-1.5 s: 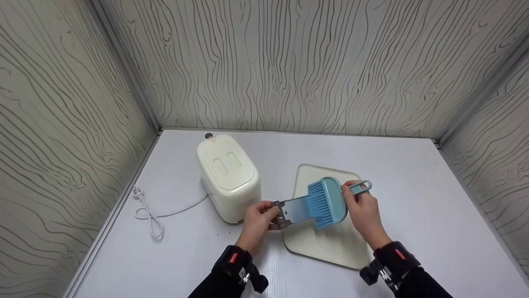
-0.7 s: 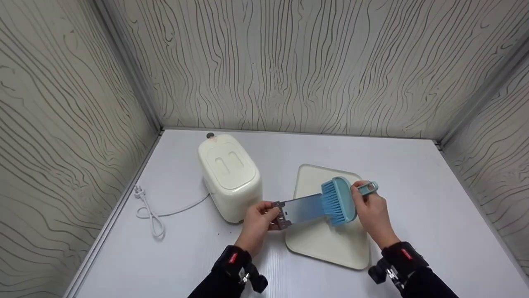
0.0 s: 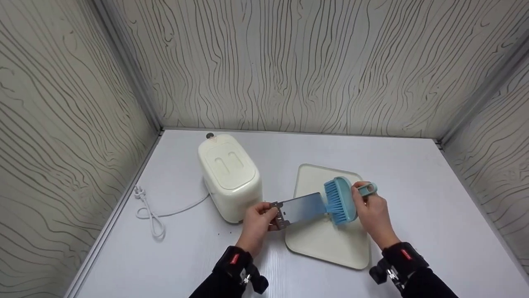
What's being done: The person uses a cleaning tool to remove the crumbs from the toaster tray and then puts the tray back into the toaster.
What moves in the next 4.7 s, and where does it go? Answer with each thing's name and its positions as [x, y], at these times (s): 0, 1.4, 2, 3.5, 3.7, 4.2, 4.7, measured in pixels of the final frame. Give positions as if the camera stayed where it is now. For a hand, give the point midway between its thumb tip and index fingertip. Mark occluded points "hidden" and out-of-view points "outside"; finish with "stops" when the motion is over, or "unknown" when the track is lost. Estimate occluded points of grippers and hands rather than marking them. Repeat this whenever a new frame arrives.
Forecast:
blue hand brush: [345, 199] [338, 191] [343, 200] [347, 202] [349, 197] [335, 181] [310, 187]
right hand: [359, 195] [358, 191] [362, 197] [367, 199] [368, 193] [356, 179] [329, 181]

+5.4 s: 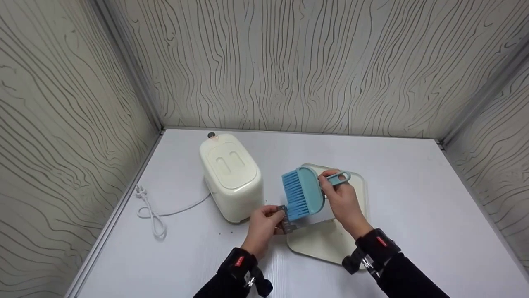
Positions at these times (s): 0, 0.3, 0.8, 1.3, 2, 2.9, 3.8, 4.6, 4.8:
metal toaster crumb tray: [308, 219] [307, 219] [305, 216] [305, 215] [305, 213] [302, 213] [283, 218] [297, 212] [300, 212]
blue hand brush: [310, 190] [312, 190] [327, 188] [342, 187] [343, 186] [330, 182] [310, 197] [326, 194] [332, 195]
right hand: [327, 185] [328, 185] [343, 185] [355, 186] [355, 186] [348, 181] [325, 189] [342, 188] [347, 188]

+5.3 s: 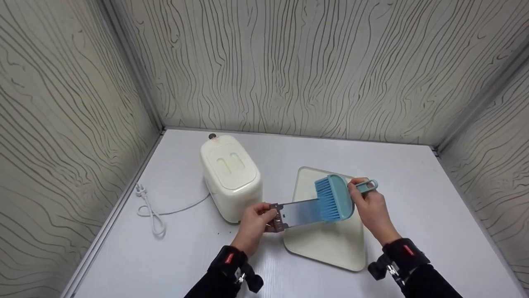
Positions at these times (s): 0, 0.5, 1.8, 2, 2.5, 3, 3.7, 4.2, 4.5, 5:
metal toaster crumb tray: [300, 214] [302, 212] [293, 213] [288, 214] [284, 216] [289, 213] [301, 212] stops
blue hand brush: [341, 196] [346, 196] [324, 195] [320, 197] [315, 205] [322, 205] [343, 204] [350, 205] stops
right hand: [355, 192] [361, 192] [343, 188] [338, 191] [333, 197] [339, 198] [359, 198] [366, 200] stops

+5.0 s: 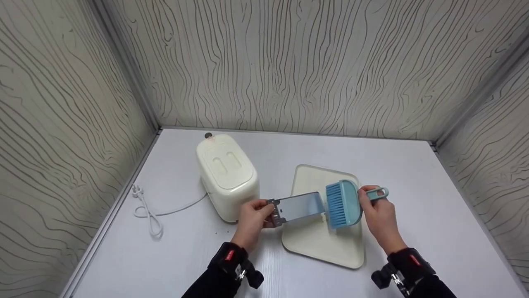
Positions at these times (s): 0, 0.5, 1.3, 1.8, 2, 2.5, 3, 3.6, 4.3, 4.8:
metal toaster crumb tray: [297, 208] [298, 208] [300, 209] [297, 206] [296, 205] [296, 202] [294, 201] stops
blue hand brush: [350, 203] [354, 195] [339, 195] [340, 203] [342, 206] [344, 208] [345, 208] [357, 198] [394, 194] [399, 204]
right hand: [366, 197] [372, 193] [358, 198] [360, 204] [362, 207] [363, 209] [365, 209] [375, 201] [410, 202] [414, 213]

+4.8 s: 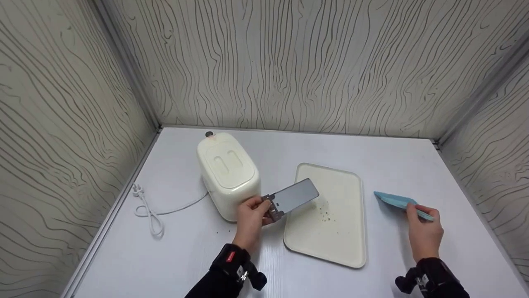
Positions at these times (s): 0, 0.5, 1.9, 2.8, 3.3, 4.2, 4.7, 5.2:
metal toaster crumb tray: [293, 197] [291, 197] [302, 203] [314, 205] [310, 201] [306, 195] stops
left hand: [277, 208] [277, 208] [293, 220] [308, 228] stops
right hand: [417, 212] [413, 220] [413, 233] [407, 234] [384, 213] [330, 216] [321, 225] [317, 230]

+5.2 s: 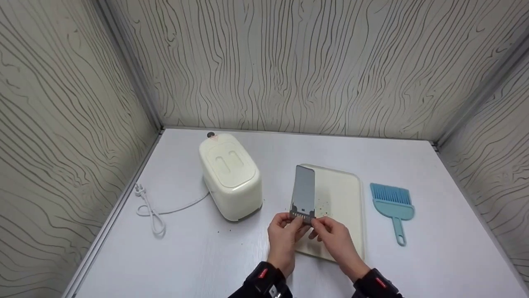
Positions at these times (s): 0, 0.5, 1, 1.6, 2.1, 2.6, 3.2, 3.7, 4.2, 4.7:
left hand: [306, 224] [307, 225] [310, 230] [318, 237] [321, 239] [314, 236] [268, 185] [247, 165] [236, 164] [223, 163]
right hand: [317, 229] [318, 230] [322, 226] [328, 222] [329, 222] [334, 220] [340, 216] [341, 217] [340, 218] [335, 221]

